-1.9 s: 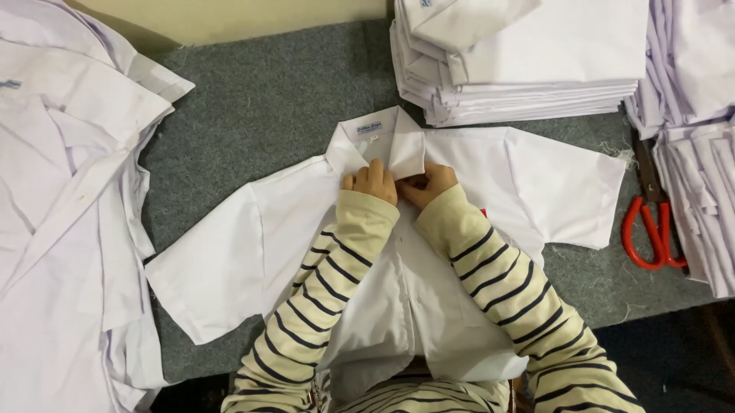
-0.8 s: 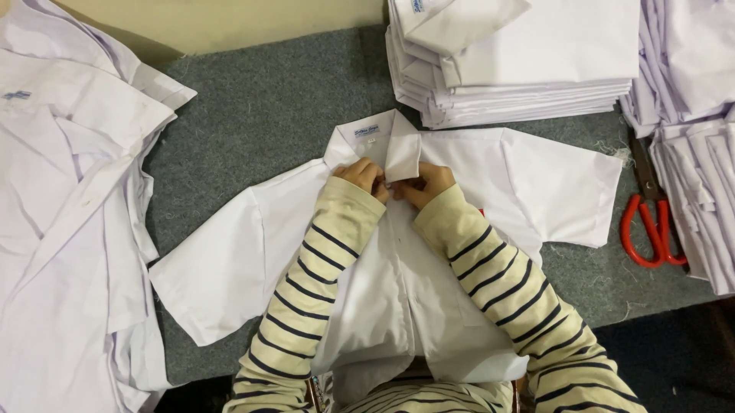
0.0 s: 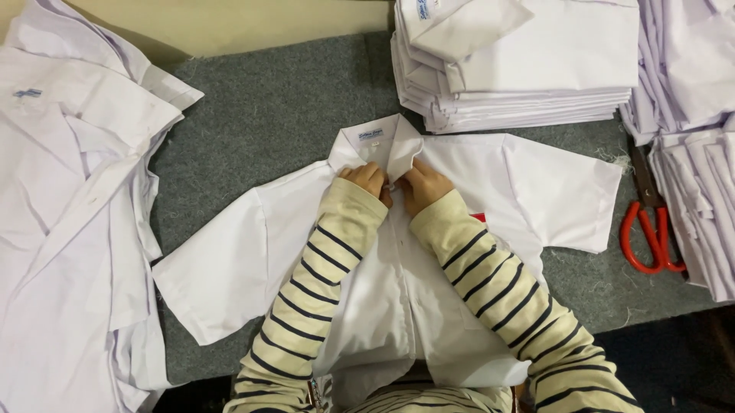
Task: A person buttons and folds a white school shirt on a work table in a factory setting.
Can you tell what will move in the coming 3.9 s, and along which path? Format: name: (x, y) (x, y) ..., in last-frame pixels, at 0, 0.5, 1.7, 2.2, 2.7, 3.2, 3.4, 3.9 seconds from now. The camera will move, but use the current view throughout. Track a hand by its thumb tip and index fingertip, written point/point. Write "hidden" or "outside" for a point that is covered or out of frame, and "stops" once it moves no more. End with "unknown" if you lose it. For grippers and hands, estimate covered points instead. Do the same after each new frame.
right hand: (400, 180)/(402, 176) (394, 180)/(398, 176) (388, 188)/(400, 177) (390, 193)/(397, 183) (390, 196)/(398, 185) (388, 197)/(398, 188) (387, 198)/(397, 182) (384, 197)/(389, 187)

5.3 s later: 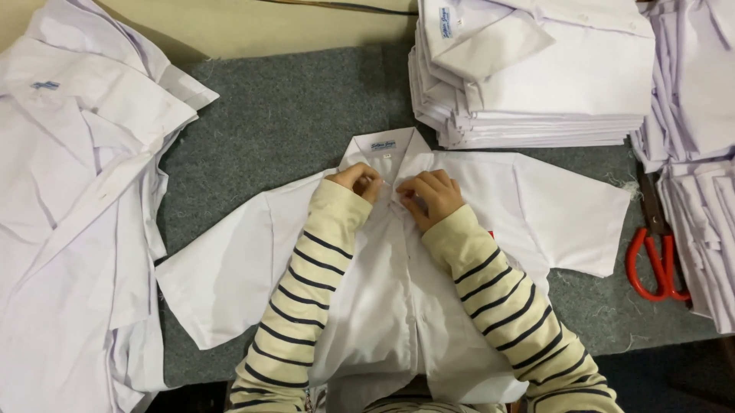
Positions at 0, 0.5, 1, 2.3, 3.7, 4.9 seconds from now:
left hand: (379, 184)/(378, 179) (382, 181)/(378, 172) (382, 167)/(377, 170) (378, 175)/(370, 140) (404, 187)/(392, 186) (395, 183)/(387, 187)
right hand: (403, 200)/(401, 191) (402, 196)/(394, 170) (401, 198)/(397, 182) (402, 197)/(395, 167) (419, 184)/(410, 170) (407, 186)/(397, 173)

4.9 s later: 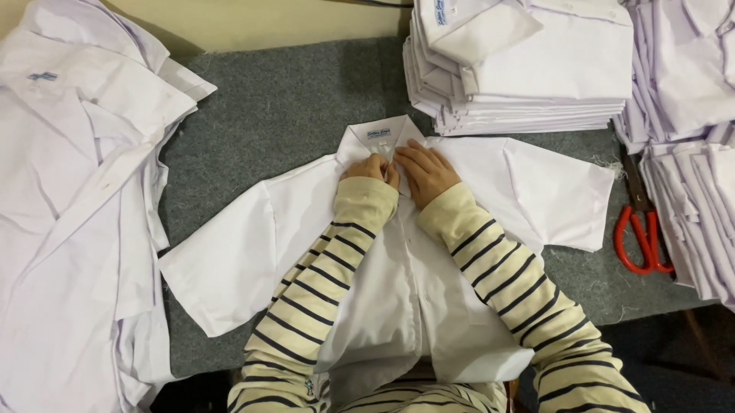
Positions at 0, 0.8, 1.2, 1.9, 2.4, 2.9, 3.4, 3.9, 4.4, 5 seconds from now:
left hand: (393, 167)/(384, 171) (390, 168)/(382, 178) (374, 165)/(365, 151) (377, 166)/(357, 133) (375, 166)/(371, 131) (369, 153)/(355, 114) (378, 184)/(379, 175) (385, 182)/(377, 174) (395, 172)/(382, 175) (391, 171)/(381, 178)
right hand: (404, 168)/(394, 156) (403, 156)/(404, 123) (399, 153)/(405, 120) (395, 154)/(400, 125) (381, 161)/(380, 129) (397, 154)/(394, 112) (388, 162)/(389, 152) (390, 163)/(392, 160) (389, 171)/(395, 154) (394, 148)/(401, 138)

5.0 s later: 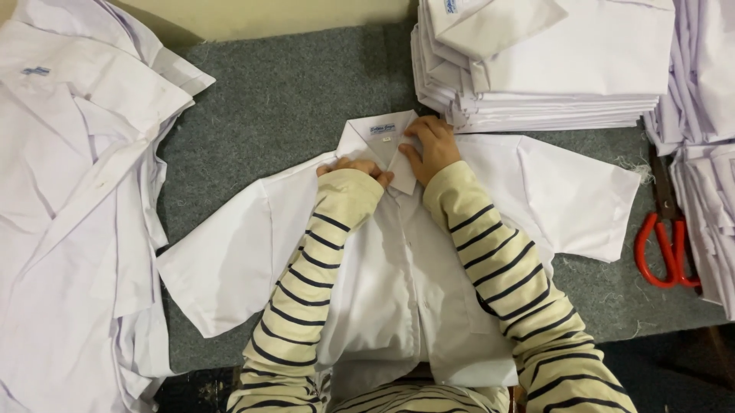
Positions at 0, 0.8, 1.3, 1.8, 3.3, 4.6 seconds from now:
white short-sleeved school shirt with pocket badge: (410, 252) (410, 253) (411, 251) (412, 274) (433, 253) (427, 263)
left hand: (393, 172)/(383, 178) (386, 172)/(382, 172) (370, 165)/(356, 131) (357, 149)/(335, 115) (272, 87)/(217, 35) (313, 409)/(270, 378)
right hand: (400, 145)/(407, 134) (383, 165)/(409, 124) (383, 165)/(382, 166) (413, 164)/(418, 144) unknown

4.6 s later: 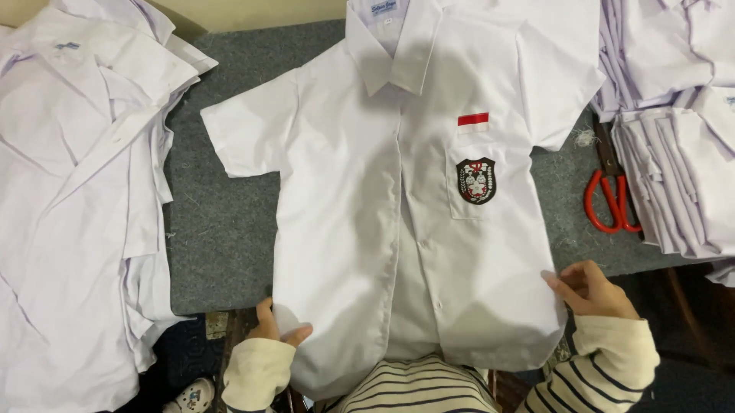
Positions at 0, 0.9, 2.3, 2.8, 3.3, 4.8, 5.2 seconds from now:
white short-sleeved school shirt with pocket badge: (404, 193) (410, 186) (410, 176) stops
left hand: (306, 321)/(268, 302) (405, 141)/(399, 131) (402, 143)/(398, 139) (402, 142)/(399, 139) (403, 141)/(399, 140) (403, 138)/(403, 134) (403, 135)/(401, 133)
right hand: (552, 279)/(568, 282) (402, 156)/(413, 137) (413, 140)/(415, 136) (409, 140)/(417, 132) (410, 139)/(423, 128) (409, 141)/(417, 129) (403, 141)/(416, 130)

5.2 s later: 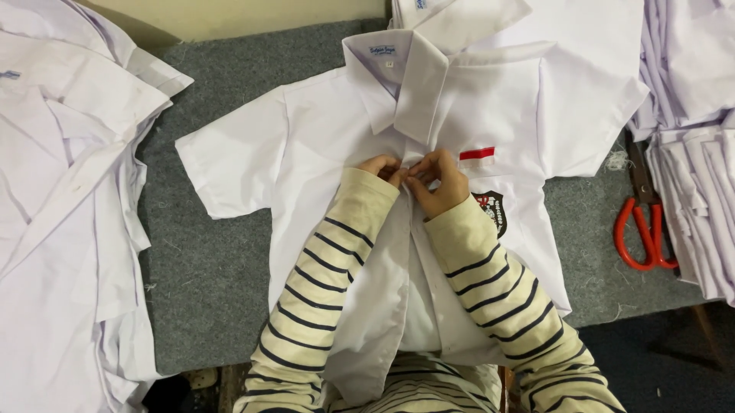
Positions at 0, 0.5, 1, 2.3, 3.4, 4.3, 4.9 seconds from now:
white short-sleeved school shirt with pocket badge: (413, 215) (413, 215) (413, 215) (414, 216) (409, 228) (417, 237) (414, 228)
left hand: (406, 171)/(403, 166) (404, 169)/(400, 166) (405, 169)/(400, 167) (401, 175)/(400, 167) (402, 163)/(399, 145) (395, 133)/(389, 112) (394, 108)/(383, 94)
right hand: (407, 179)/(421, 168) (409, 179)/(423, 169) (410, 181)/(422, 168) (413, 172)/(423, 165) (412, 239)/(410, 210) (402, 383)/(409, 387) (426, 375)/(439, 379)

